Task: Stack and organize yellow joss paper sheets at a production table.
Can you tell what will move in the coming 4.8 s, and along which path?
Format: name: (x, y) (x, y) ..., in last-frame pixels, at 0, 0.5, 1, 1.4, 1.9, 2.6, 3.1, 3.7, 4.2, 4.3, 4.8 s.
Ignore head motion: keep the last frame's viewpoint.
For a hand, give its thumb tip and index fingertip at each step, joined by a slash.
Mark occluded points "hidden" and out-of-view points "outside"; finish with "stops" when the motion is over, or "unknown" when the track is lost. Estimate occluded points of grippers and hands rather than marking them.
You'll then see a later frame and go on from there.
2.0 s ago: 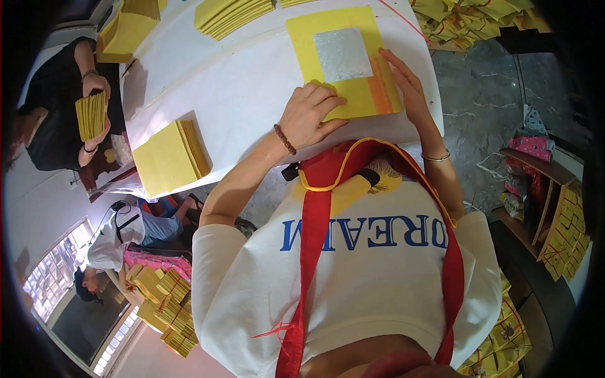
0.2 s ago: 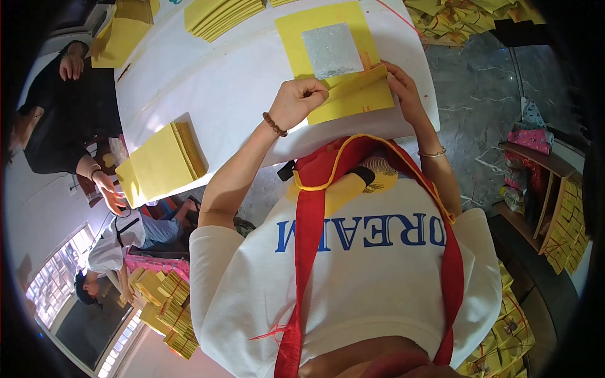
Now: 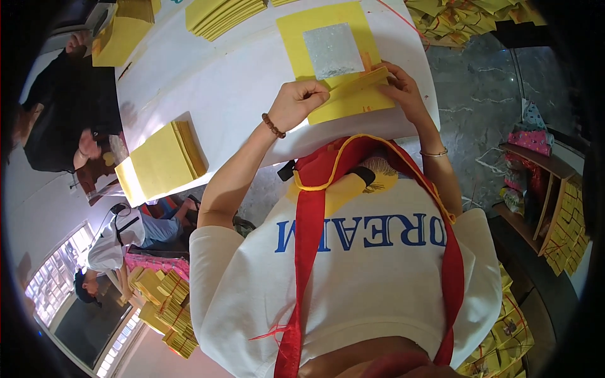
left hand: (323, 97)/(325, 98) (324, 95)/(325, 98) (339, 116)/(349, 99) (339, 122)/(347, 100) (336, 105)/(338, 100) (339, 121)/(336, 104) (343, 119)/(340, 101) (342, 118)/(338, 99) (335, 103)/(339, 95) (333, 102)/(337, 91) (303, 90)/(316, 75)

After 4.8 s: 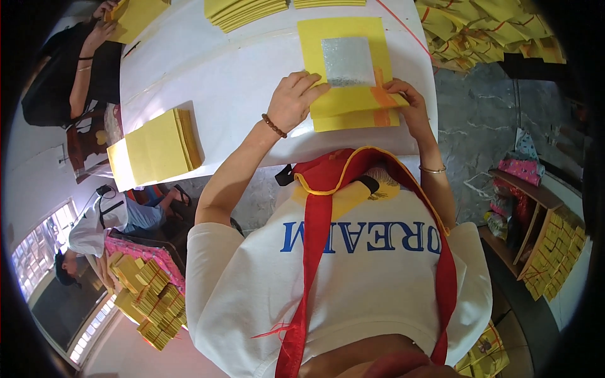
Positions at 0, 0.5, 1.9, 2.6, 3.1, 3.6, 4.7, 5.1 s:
bunch of yellow joss paper sheets: (348, 68) (353, 87) (354, 77) (354, 73) (360, 72) outside (250, 0) outside
left hand: (312, 98)/(328, 85) (320, 113)/(324, 104) (365, 100)/(370, 73) (348, 101)/(358, 74) (355, 94)/(365, 76) outside (235, 9)/(225, 21) (233, 9)/(234, 11)
right hand: (390, 103)/(387, 91) (385, 120)/(380, 107) (377, 92)/(384, 74) (355, 133)/(359, 102) (415, 83)/(412, 69) (369, 55)/(365, 46) (267, 27)/(279, 5) (275, 27)/(284, 5)

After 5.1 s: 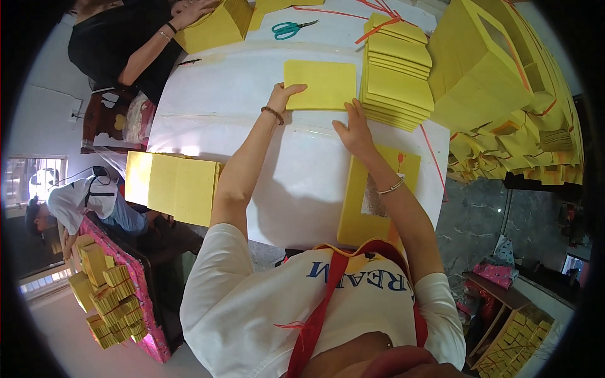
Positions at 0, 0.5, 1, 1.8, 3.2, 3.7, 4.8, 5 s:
stack of folded yellow joss paper: (320, 86) (299, 92) (306, 98) (290, 84) (304, 82) (307, 51) (341, 28) (338, 26)
left hand: (304, 87)/(302, 86) (285, 118)/(277, 87) (289, 127)/(280, 95) (282, 102)/(264, 70) (285, 82)/(292, 75) (289, 55)/(295, 50) (333, 25)/(316, 45) (333, 25)/(314, 45)
right hand: (332, 124)/(347, 104) (324, 118)/(330, 78) (325, 120)/(331, 90) (314, 105)/(335, 61) (323, 90)/(332, 82) (361, 73)/(371, 55) (427, 201)/(441, 191) (426, 200)/(440, 191)

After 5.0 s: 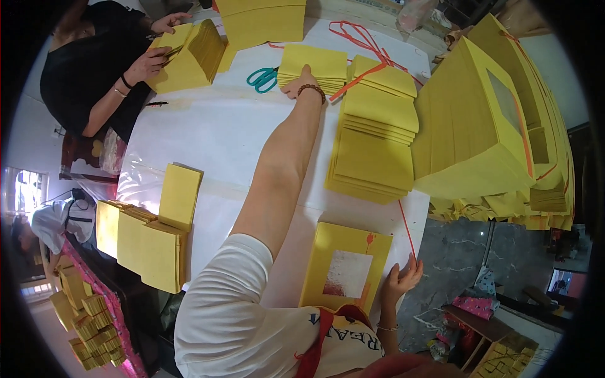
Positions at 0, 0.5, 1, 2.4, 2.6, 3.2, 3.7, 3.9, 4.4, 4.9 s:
stack of folded yellow joss paper: (314, 69) (324, 70) (328, 71) (306, 68) stops
red plastic tie strip: (357, 80) (357, 80) (357, 80) (357, 80) (357, 80) (380, 48) hidden hidden hidden hidden
left hand: (310, 67)/(288, 89) (312, 59)/(294, 86) (290, 63)/(289, 81) (301, 153)/(305, 144) (309, 94)/(303, 86) (388, 38)/(387, 26) (366, 87)/(372, 77) (305, 196)/(309, 187) (303, 259)/(307, 239) (308, 261)/(307, 239)
right hand: (397, 266)/(414, 257) (395, 265)/(410, 256) (396, 263)/(411, 255) (396, 261)/(408, 253) (395, 260)/(407, 252) (395, 268)/(406, 259) (397, 266)/(410, 257) (403, 268)/(415, 260) (373, 269)/(381, 251) (370, 268)/(374, 251)

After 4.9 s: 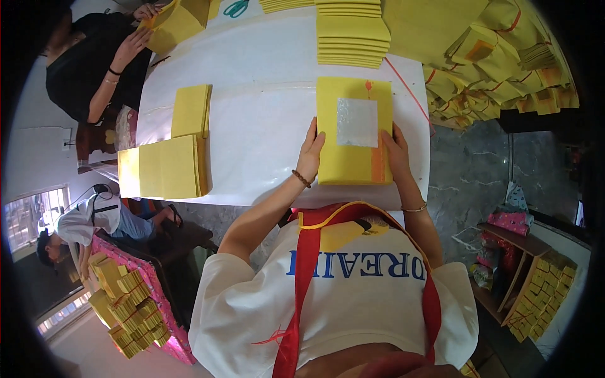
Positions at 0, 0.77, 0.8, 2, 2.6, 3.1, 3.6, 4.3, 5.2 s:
bunch of yellow joss paper sheets: hidden hidden hidden (355, 131) (355, 130) (355, 130) (357, 125) (354, 153) (356, 138)
left hand: (322, 134)/(317, 120) (321, 139)/(315, 124) (319, 137)/(314, 123) (346, 183)/(348, 155) (358, 183)/(365, 167) (360, 184)/(369, 163) (341, 169)/(354, 138) (323, 173)/(331, 160) (326, 149)/(329, 139)
right hand: (384, 132)/(385, 120) (391, 142)/(398, 125) (392, 141)/(399, 124) (394, 156)/(397, 136) (374, 188)/(383, 163) (379, 179)/(386, 157) (378, 162)/(377, 150) (379, 180)/(375, 169) (382, 156)/(401, 129)

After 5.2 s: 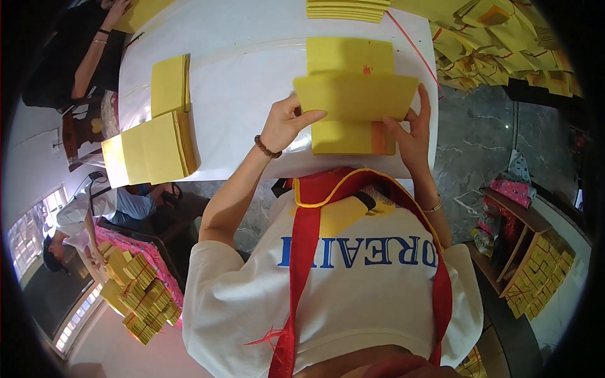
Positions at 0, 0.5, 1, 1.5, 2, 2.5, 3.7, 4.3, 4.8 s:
bunch of yellow joss paper sheets: (355, 97) (383, 110) (388, 82) (393, 64) (355, 100) (358, 99) (353, 91) stops
left hand: (321, 111)/(324, 99) (367, 152)/(373, 126) (335, 87)/(308, 30) (320, 85)/(331, 52) (324, 121)/(335, 110) (322, 120)/(327, 112) (340, 99)/(336, 69) (353, 108)/(358, 77) (322, 128)/(331, 113)
right hand: (386, 119)/(408, 88) (417, 136)/(415, 118) (405, 125)/(412, 102) (413, 102)/(410, 90) (388, 151)/(385, 137) (380, 136)/(381, 117) (379, 104)/(387, 90) (341, 119)/(346, 85) (339, 119)/(342, 88)

